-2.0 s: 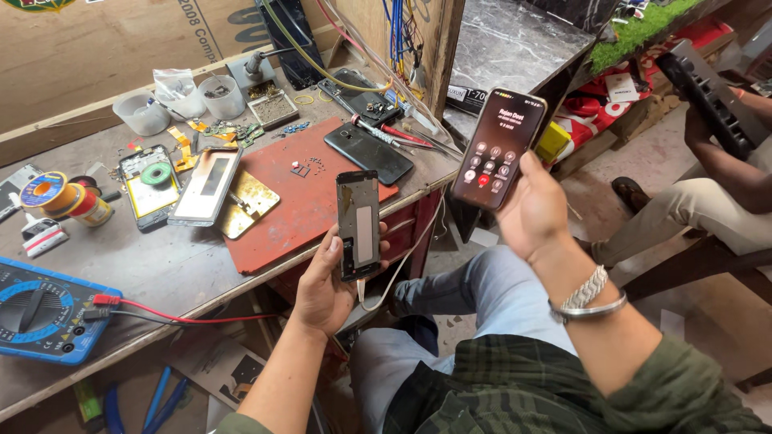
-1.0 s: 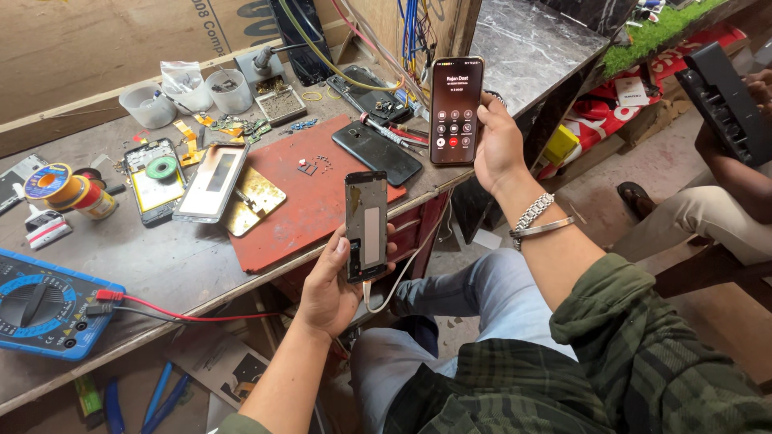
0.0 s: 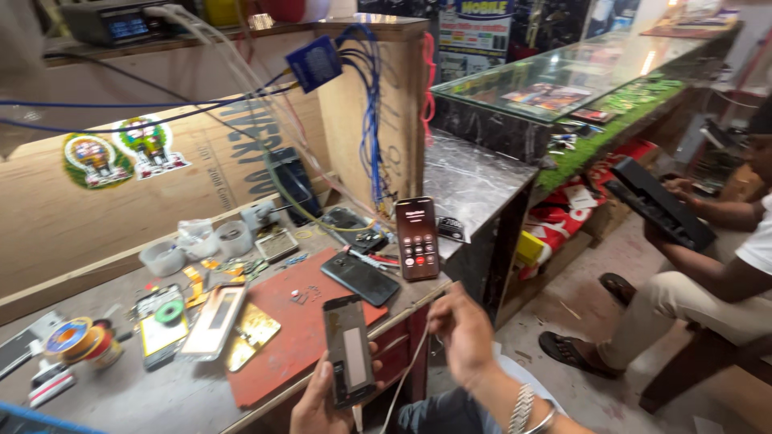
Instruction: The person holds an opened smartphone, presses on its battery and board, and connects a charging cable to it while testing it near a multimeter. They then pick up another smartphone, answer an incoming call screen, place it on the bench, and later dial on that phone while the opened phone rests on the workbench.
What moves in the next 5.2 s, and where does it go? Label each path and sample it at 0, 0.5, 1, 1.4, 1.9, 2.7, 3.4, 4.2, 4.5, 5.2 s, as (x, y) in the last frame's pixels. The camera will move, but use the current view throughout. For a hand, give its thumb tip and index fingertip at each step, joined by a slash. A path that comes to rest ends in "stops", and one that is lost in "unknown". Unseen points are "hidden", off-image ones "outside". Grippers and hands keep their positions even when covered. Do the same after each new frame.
opened smartphone with exposed board: (350, 350) (350, 350) (359, 356) (358, 360) (375, 371) (382, 377) (394, 387) (398, 390) (401, 393) (385, 380)
left hand: (323, 364)/(348, 336) (327, 369)/(348, 338) (361, 376)/(364, 347) (360, 375)/(367, 359) (375, 388)/(385, 370) (383, 392)/(392, 378) (394, 402)/(397, 381) (395, 406)/(395, 394) (397, 409)/(395, 400) (383, 396)/(388, 373)
right hand: (453, 289)/(442, 302) (375, 360)/(367, 344) (387, 352)/(380, 347) (384, 353)/(377, 350) (392, 342)/(399, 361) (401, 322)/(379, 328) (391, 353)/(410, 363) (395, 355)/(417, 363) (388, 352)/(421, 360) (413, 328)/(402, 316)

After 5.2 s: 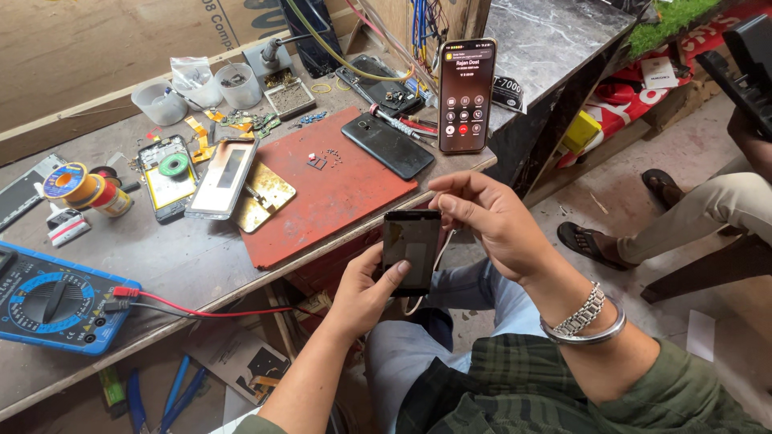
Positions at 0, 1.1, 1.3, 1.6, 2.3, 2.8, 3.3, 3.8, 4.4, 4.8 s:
opened smartphone with exposed board: (410, 252) (409, 251) (399, 244) (395, 242) (384, 229) (380, 226) (381, 225) (388, 231) (384, 231) (381, 228)
left hand: (407, 267)/(413, 245) (405, 263)/(412, 242) (400, 257)/(407, 238) (399, 255)/(405, 239) (372, 243)/(386, 226) (369, 241)/(382, 223) (370, 242)/(382, 225) (375, 245)/(389, 229) (372, 246)/(388, 229) (370, 242)/(384, 224)
right hand: (450, 202)/(438, 188) (473, 178)/(463, 170) (447, 199)/(431, 178) (431, 209)/(410, 199) (417, 224)/(399, 220) (419, 218)/(402, 224) (419, 224)/(409, 233) (419, 216)/(411, 238) (418, 218)/(405, 236) (416, 222)/(412, 239)

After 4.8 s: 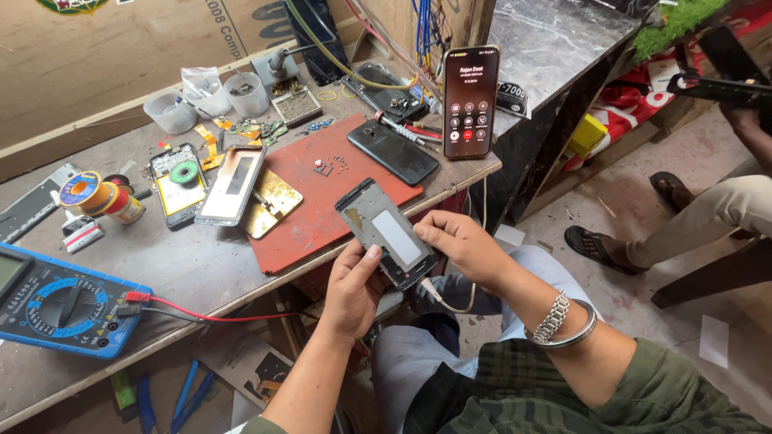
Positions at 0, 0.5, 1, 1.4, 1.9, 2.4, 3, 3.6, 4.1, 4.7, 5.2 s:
opened smartphone with exposed board: (386, 234) (389, 234) (384, 231) (384, 230) (383, 230) (383, 228) (381, 228) (375, 221) (372, 221) (361, 229) (376, 238)
left hand: (375, 247)/(389, 229) (376, 249)/(390, 231) (372, 246)/(385, 226) (373, 245)/(386, 226) (373, 246)/(386, 226) (372, 246)/(386, 224) (372, 246)/(383, 224) (383, 252)/(381, 222) (384, 253)/(378, 219) (384, 261)/(364, 208) (387, 261)/(382, 227)
right hand: (421, 227)/(417, 244) (419, 222)/(418, 245) (421, 230)/(414, 244) (420, 227)/(411, 236) (419, 227)/(408, 227) (428, 221)/(411, 215) (430, 217)/(419, 210) (418, 248)/(405, 210) (423, 254)/(404, 214) (454, 214)/(447, 199) (445, 238)/(430, 219)

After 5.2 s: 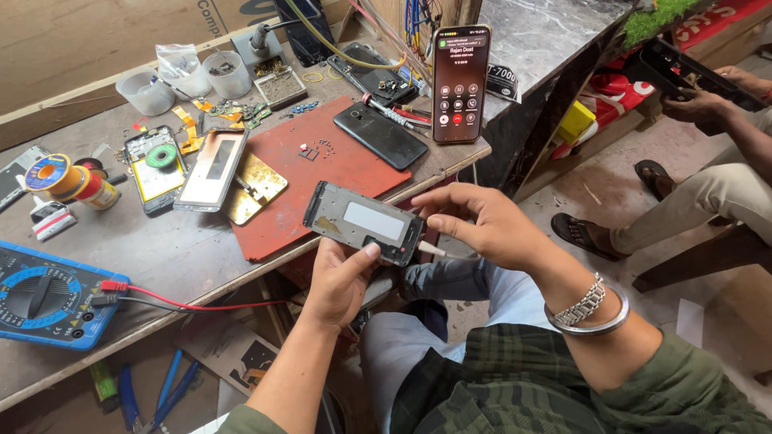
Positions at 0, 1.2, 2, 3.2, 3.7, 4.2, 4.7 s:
opened smartphone with exposed board: (363, 223) (363, 215) (366, 204) (368, 201) stops
left hand: (374, 246)/(369, 212) (371, 247)/(365, 209) (363, 235)/(366, 210) (360, 231)/(369, 205) (364, 226)/(370, 193) stops
right hand: (432, 223)/(418, 204) (413, 240)/(409, 218) (412, 239)/(408, 220) (422, 217)/(413, 209) (416, 214)/(406, 202) (412, 219)/(402, 204) (413, 226)/(400, 204)

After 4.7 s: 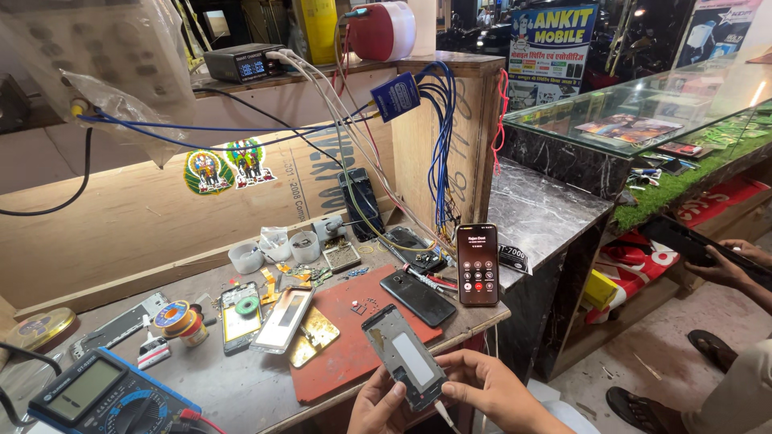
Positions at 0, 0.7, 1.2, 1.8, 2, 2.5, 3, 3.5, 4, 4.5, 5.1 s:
opened smartphone with exposed board: (405, 357) (403, 359) (400, 362) (397, 363) (399, 364) (402, 364) (407, 364) (413, 367) (415, 366) (399, 376) (410, 372)
left hand: (404, 380)/(407, 348) (405, 384)/(405, 349) (407, 389)/(399, 349) (403, 397)/(393, 360) (402, 396)/(396, 362) (398, 396)/(399, 367) (405, 396)/(407, 369) (406, 393)/(415, 370) (405, 393)/(417, 369) (399, 409)/(405, 383) (407, 402)/(421, 390)
right hand: (445, 388)/(434, 366) (445, 390)/(432, 368) (446, 378)/(429, 368) (445, 382)/(430, 368) (450, 379)/(432, 368) (462, 375)/(457, 367) (461, 395)/(454, 372) (468, 396)/(461, 370) (450, 378)/(442, 350) (438, 383)/(426, 354) (441, 383)/(425, 345)

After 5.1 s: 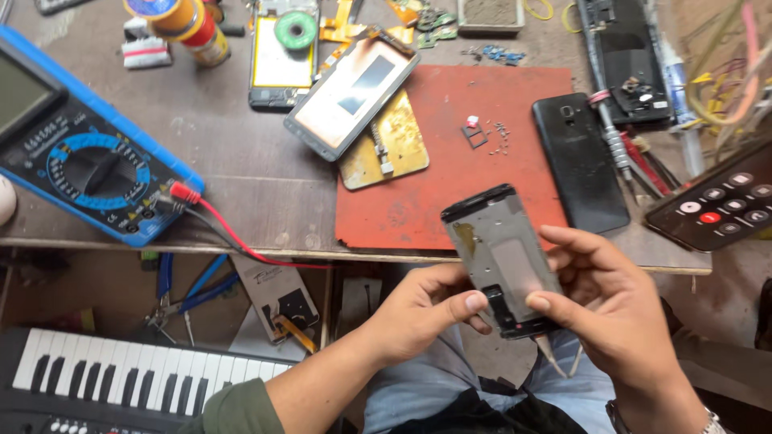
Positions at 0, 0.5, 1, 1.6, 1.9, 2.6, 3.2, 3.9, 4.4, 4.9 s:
opened smartphone with exposed board: (504, 262) (486, 230) (416, 234) (410, 235) (419, 231) (434, 217) stops
left hand: (480, 301)/(502, 283) (500, 314)/(513, 297) (487, 312)/(493, 301) (484, 312)/(494, 297) (491, 311)/(498, 296) (493, 310)/(499, 299) (469, 292)/(469, 279) (465, 313)/(461, 300) (473, 320)/(452, 305) (424, 311)/(411, 297)
right hand: (537, 300)/(545, 232) (515, 265)/(550, 235) (460, 262)/(447, 251) (440, 282)/(430, 273) (462, 273)/(440, 263) (498, 272)/(478, 260) (517, 344)/(512, 331) (504, 370)/(493, 341) (491, 399)/(475, 372) (464, 373)/(452, 353)

